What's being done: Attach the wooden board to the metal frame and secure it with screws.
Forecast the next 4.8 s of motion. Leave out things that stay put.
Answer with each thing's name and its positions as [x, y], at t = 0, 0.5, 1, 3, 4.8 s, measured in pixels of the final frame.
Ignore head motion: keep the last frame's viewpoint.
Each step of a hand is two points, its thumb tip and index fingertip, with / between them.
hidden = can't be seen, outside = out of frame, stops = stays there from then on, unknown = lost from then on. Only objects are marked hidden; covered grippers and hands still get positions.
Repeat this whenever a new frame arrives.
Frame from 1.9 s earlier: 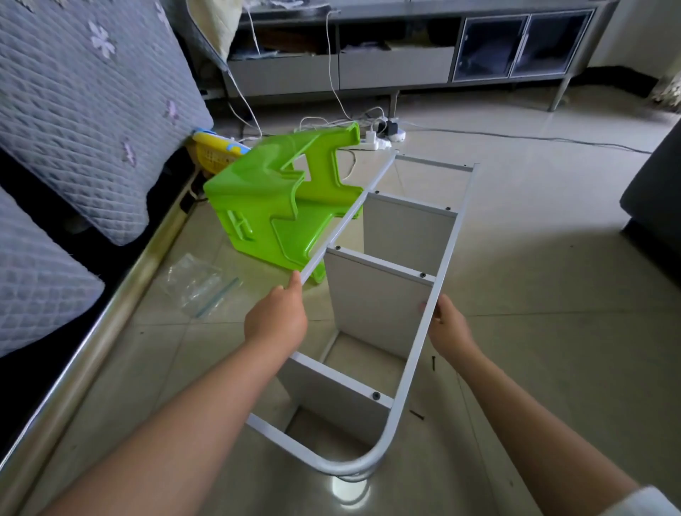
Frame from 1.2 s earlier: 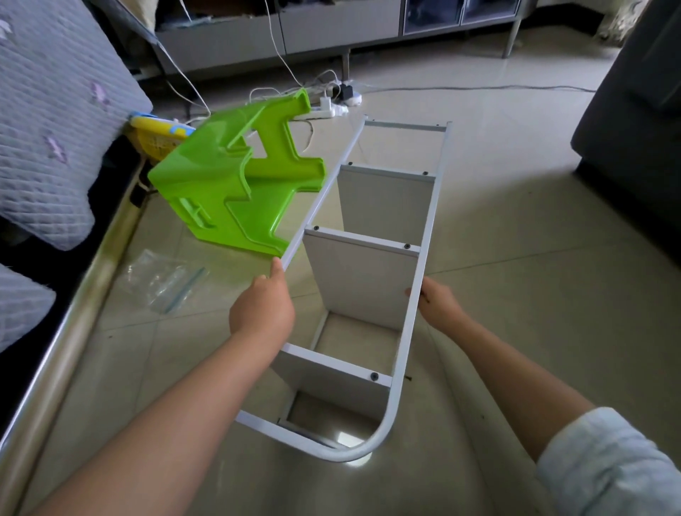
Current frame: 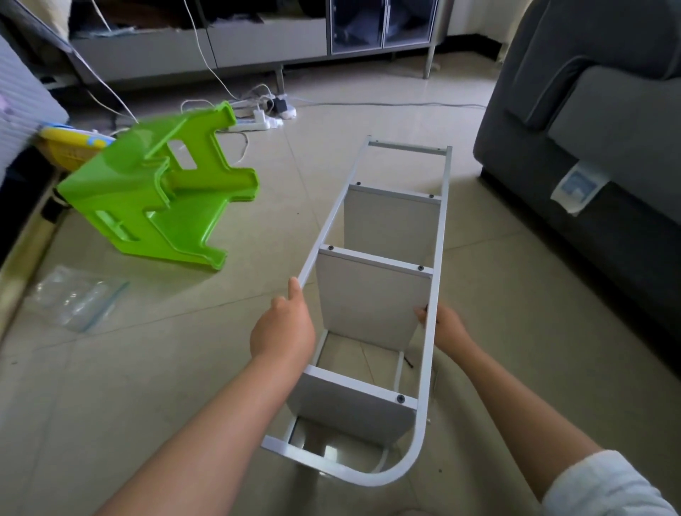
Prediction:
white metal shelf frame with wooden boards: [369, 301] [370, 302] [369, 298] [272, 311] [317, 279]
left hand: [285, 308]/[285, 267] [287, 307]/[287, 265] [295, 298]/[290, 267] [161, 377]/[176, 399] [226, 362]/[223, 364]
right hand: [422, 310]/[419, 312] [424, 253]/[426, 262] [421, 255]/[424, 266] [199, 293]/[202, 293] [385, 272]/[381, 280]

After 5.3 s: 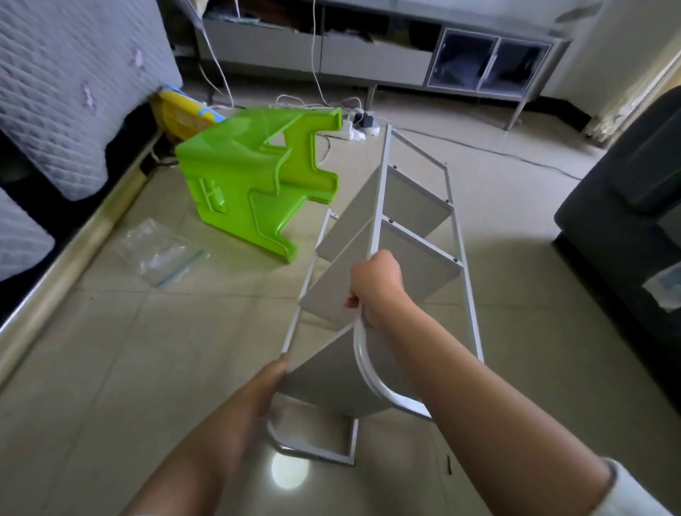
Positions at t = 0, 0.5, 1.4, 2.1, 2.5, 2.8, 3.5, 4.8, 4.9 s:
white metal shelf frame with wooden boards: [367, 287] [346, 279] [356, 273] [374, 274] [356, 284] stops
black screw: [449, 464] [449, 464] [449, 464] [448, 386] [413, 329] [410, 345] [407, 343] [402, 340] [403, 338]
left hand: [287, 350]/[295, 369] [195, 356]/[208, 373] [432, 286]/[415, 268] [408, 312]/[387, 303] [339, 332]/[327, 332] [345, 336]/[330, 336] [343, 330]/[326, 330] [364, 336]/[349, 323] [367, 322]/[353, 299]
right hand: [364, 274]/[359, 269] [280, 280]/[282, 270] [506, 396]/[498, 399] [450, 396]/[456, 398] [422, 321]/[412, 321] [418, 332]/[406, 336] [419, 329]/[410, 341] [404, 331]/[406, 322] [460, 332]/[457, 336]

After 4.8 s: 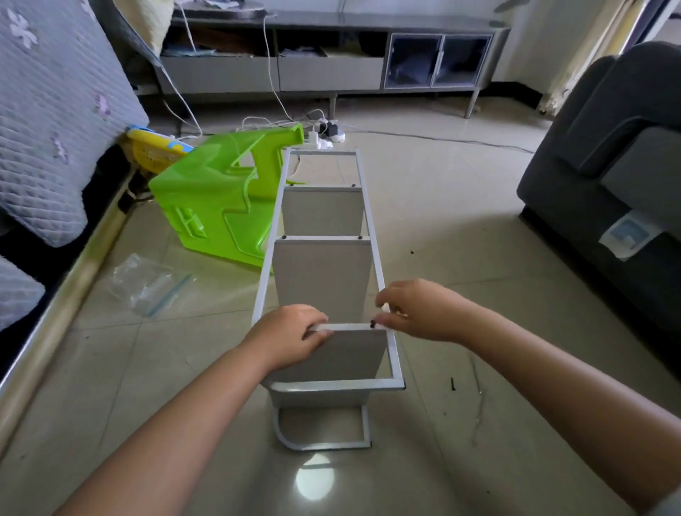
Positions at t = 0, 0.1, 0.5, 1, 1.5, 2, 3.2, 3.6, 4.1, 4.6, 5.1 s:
white metal shelf frame with wooden boards: [323, 285] [325, 282] [335, 273] [334, 273] [332, 281] [325, 284] stops
small clear-handled screwdriver: [478, 413] [478, 413] [478, 413] [502, 416] [479, 311] [413, 293] [384, 298] [388, 297] [382, 299] [384, 296] [405, 290]
left hand: [338, 325]/[327, 317] [339, 312]/[329, 295] [354, 308]/[342, 313] [351, 314]/[334, 324] [337, 298]/[331, 306] [332, 320]/[326, 319] [323, 320]/[325, 315] [322, 318]/[324, 314] [321, 320]/[323, 319] [326, 321]/[325, 322] [330, 322]/[333, 304]
right hand: [372, 315]/[376, 308] [422, 309]/[423, 314] [470, 439]/[476, 427] [489, 444]/[491, 442] [489, 288]/[493, 306] [410, 260]/[417, 271] [356, 261]/[396, 272] [375, 267]/[411, 274] [361, 269]/[387, 260] [384, 275]/[393, 270] [404, 257]/[429, 278]

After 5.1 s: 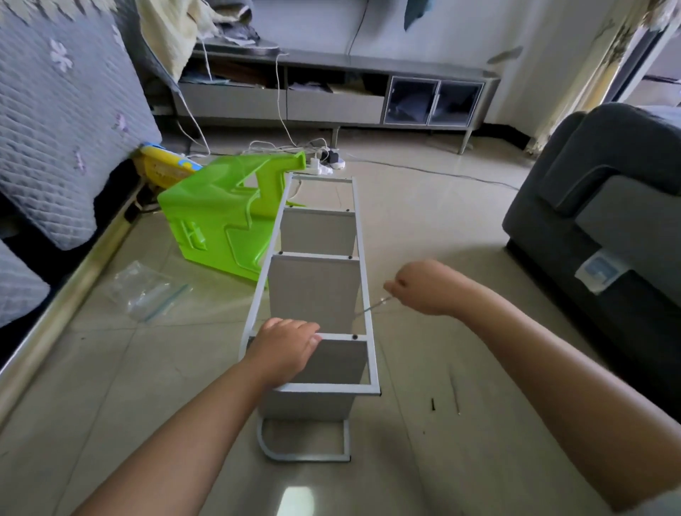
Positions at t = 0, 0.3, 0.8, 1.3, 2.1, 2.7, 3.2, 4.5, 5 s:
black screw: [433, 404] [433, 404] [433, 404] [426, 402] [330, 310] [258, 329] [261, 326] hidden [265, 327]
small clear-handled screwdriver: [380, 302] [452, 403] [426, 448] [425, 451] [421, 460] hidden hidden [453, 424] [322, 332]
left hand: [316, 331]/[321, 318] [324, 319]/[315, 326] [318, 324]/[303, 306] [319, 326]/[305, 309] [268, 344]/[268, 312] [254, 340]/[244, 319] [253, 342]/[242, 319] [288, 350]/[296, 313] [276, 352]/[253, 331]
right hand: [385, 277]/[406, 297] [461, 410]/[460, 417] [438, 471]/[434, 469] [433, 411]/[436, 415] [333, 311]/[334, 313] [275, 327]/[273, 333] [261, 326]/[263, 321] [441, 411]/[436, 412] [334, 302]/[334, 301]

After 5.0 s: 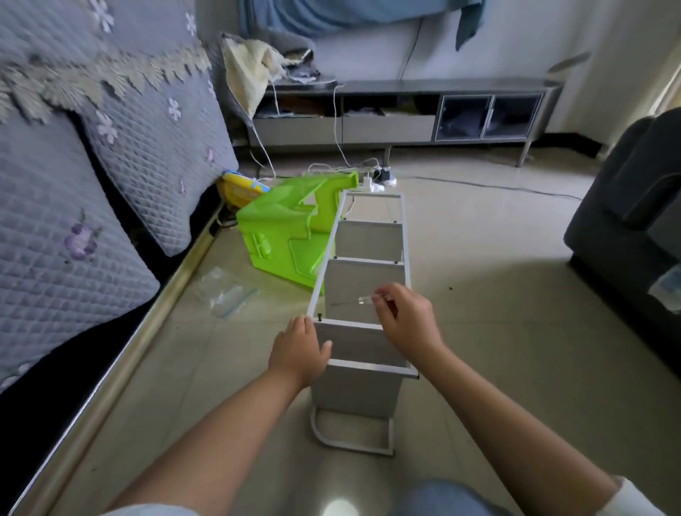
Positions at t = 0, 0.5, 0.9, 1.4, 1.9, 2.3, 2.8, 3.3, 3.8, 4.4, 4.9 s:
small clear-handled screwdriver: [362, 301] [316, 302] [316, 297] [310, 296] [304, 292] [302, 304] [312, 288] [305, 288] [307, 290] [306, 295] [305, 296]
right hand: [376, 293]/[376, 293] [343, 291]/[342, 290] [344, 287]/[344, 285] [326, 274]/[328, 275] [318, 277]/[321, 267] [312, 281]/[310, 270] [317, 267]/[328, 264] [322, 276]/[328, 273] [330, 278]/[333, 270] [319, 279]/[326, 275] [331, 286]/[334, 286]

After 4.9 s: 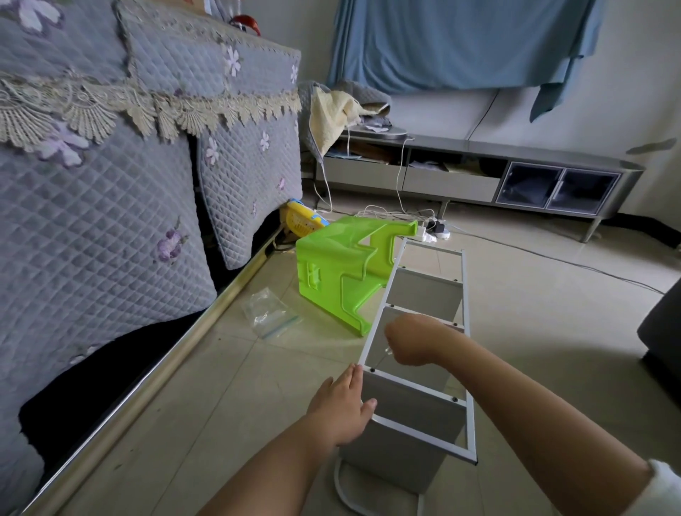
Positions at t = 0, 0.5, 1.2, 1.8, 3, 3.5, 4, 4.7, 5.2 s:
small clear-handled screwdriver: [387, 351] [381, 352] [396, 344] [424, 298] [404, 288] [401, 285] [402, 283] [418, 284] [481, 310]
left hand: [375, 393]/[361, 358] [374, 393]/[360, 356] [374, 400]/[365, 354] [394, 327]/[384, 302] [390, 335]/[384, 299] [390, 336]/[383, 300] [390, 336]/[384, 300] [385, 334]/[388, 296] [370, 380]/[368, 336]
right hand: [396, 339]/[396, 339] [384, 328]/[388, 324] [411, 331]/[412, 349] [434, 296]/[428, 294] [408, 278]/[403, 280] [407, 272]/[408, 277] [403, 264]/[408, 270] [427, 271]/[427, 276] [491, 299]/[479, 299]

